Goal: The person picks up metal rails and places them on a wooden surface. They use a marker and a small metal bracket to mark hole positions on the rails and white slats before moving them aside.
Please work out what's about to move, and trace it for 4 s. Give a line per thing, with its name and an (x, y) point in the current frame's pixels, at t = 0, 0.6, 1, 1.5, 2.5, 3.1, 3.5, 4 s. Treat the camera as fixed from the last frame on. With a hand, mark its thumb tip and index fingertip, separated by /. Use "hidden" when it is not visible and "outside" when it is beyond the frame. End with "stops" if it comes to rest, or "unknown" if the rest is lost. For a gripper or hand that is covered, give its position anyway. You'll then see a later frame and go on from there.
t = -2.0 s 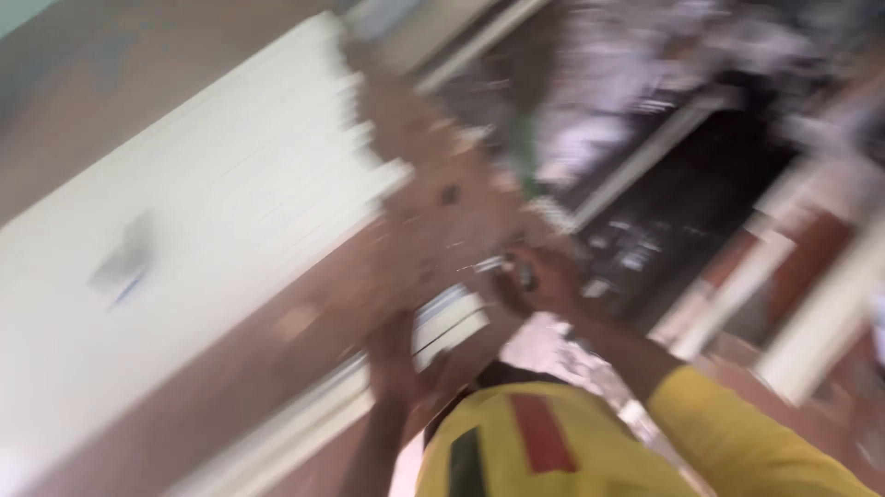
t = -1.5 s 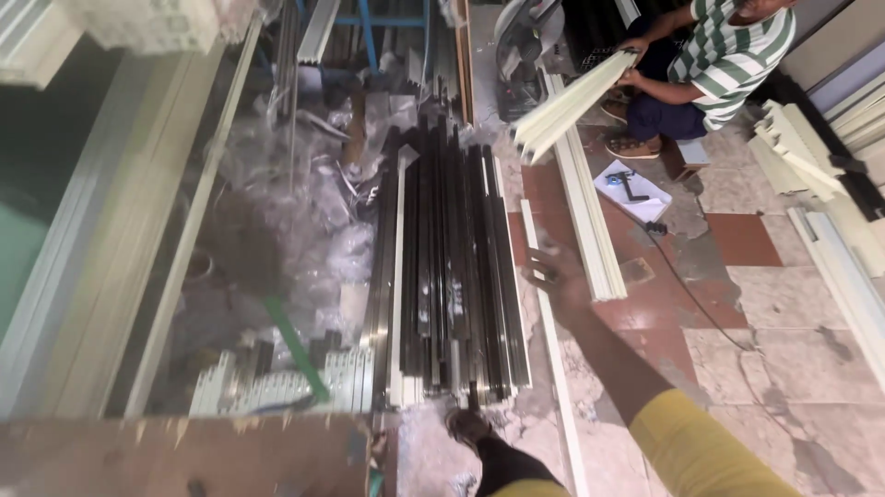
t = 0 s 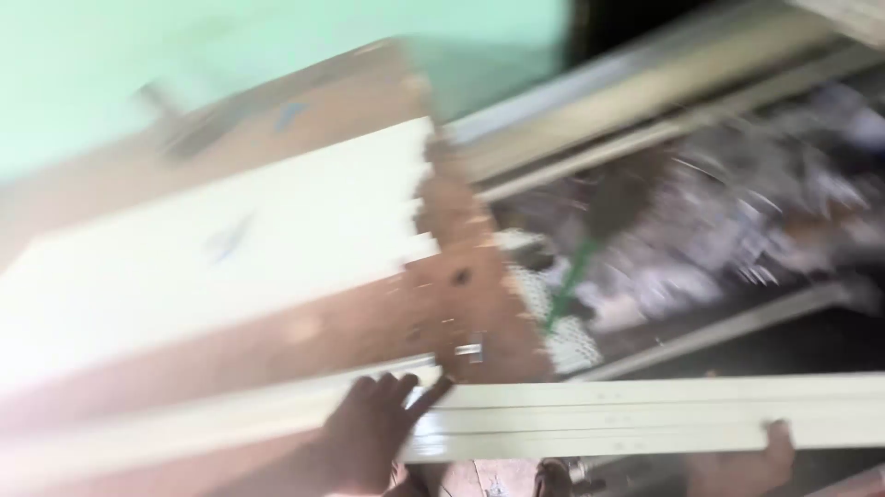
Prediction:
black marker pen: hidden hidden (172, 330) (304, 377) (408, 387) (356, 351) (349, 341) (473, 383)
bundle of cream rails: (622, 417) (207, 330) (104, 323) (185, 298) (198, 272) (192, 238) (220, 244) (209, 225)
white tape measure: (224, 244) (224, 244) (224, 244) (224, 244) (69, 173) outside hidden hidden
right hand: (719, 421)/(708, 389) (224, 326)/(224, 323) (158, 302)/(161, 315) (292, 376)/(301, 377) (400, 383)/(404, 375) (344, 347)/(353, 340) (333, 351)/(344, 342) (457, 379)/(459, 362)

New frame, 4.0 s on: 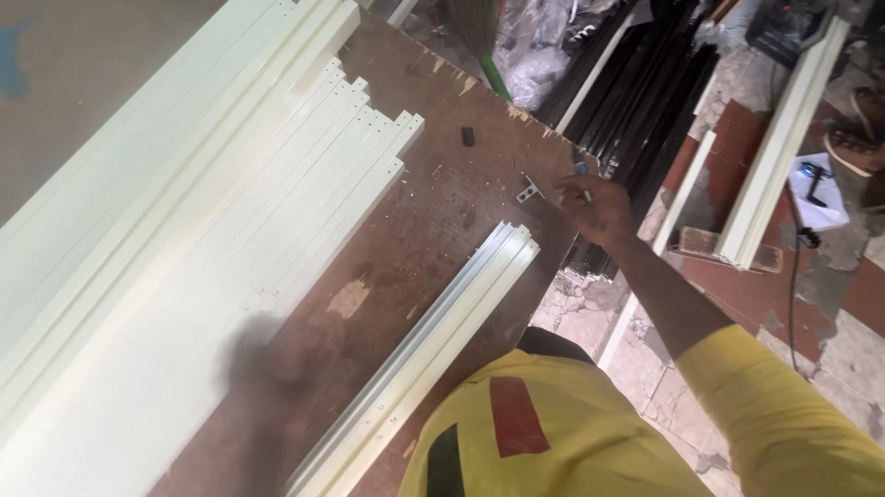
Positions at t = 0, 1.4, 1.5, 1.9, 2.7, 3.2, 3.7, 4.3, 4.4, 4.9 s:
black marker pen: (584, 191) (552, 173) (551, 173) (554, 172) (525, 191) (557, 198) (547, 205) (529, 213) (543, 194) (576, 178)
small metal bracket: (528, 192) (548, 203) (547, 205) (552, 204) (527, 222) (517, 232) (517, 235) (512, 238) (518, 239) (553, 191)
cream metal rail: (394, 356) (314, 407) (318, 406) (315, 400) (305, 393) stops
cream metal rail: (408, 366) (408, 366) (408, 366) (367, 418) (358, 408) (362, 423) (355, 430) (345, 436) (346, 438) (343, 413)
cream metal rail: (422, 376) (422, 376) (422, 376) (422, 376) (422, 376) (422, 376) (422, 376) (422, 376) (422, 376) (387, 452)
left hand: (301, 349)/(259, 320) (417, 287)/(413, 284) (437, 289)/(429, 280) (463, 286)/(446, 278) (472, 289)/(462, 276) (538, 240)/(515, 214) (540, 249)/(514, 218) (538, 247)/(512, 227) (546, 248)/(513, 224) (526, 275)/(503, 254)
right hand: (564, 198)/(556, 184) (562, 207)/(548, 197) (562, 208)/(549, 198) (563, 209)/(551, 195) (540, 227)/(528, 211) (557, 245)/(531, 194) (538, 215)/(532, 212) (526, 230)/(524, 218) (526, 214)/(523, 205) (569, 195)/(563, 179)

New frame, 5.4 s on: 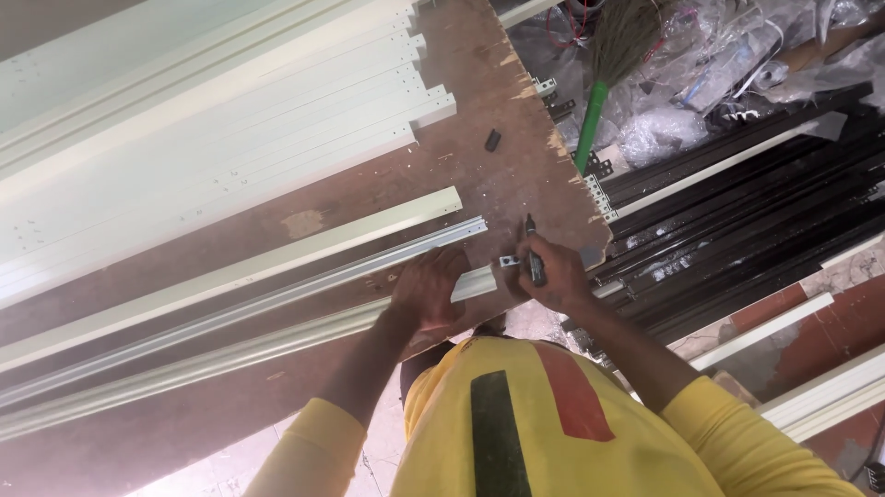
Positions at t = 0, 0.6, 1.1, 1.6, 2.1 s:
black marker pen: (534, 254) (516, 260) (495, 275) (504, 265) (491, 277)
small metal bracket: (509, 260) (476, 278) (471, 281) stops
left hand: (456, 302)/(463, 269) (495, 294)/(481, 255) (489, 295)/(478, 262) stops
right hand: (523, 272)/(524, 254) (502, 269)/(494, 252) (485, 282)/(483, 267) (483, 276)/(495, 266) (484, 289)/(480, 272)

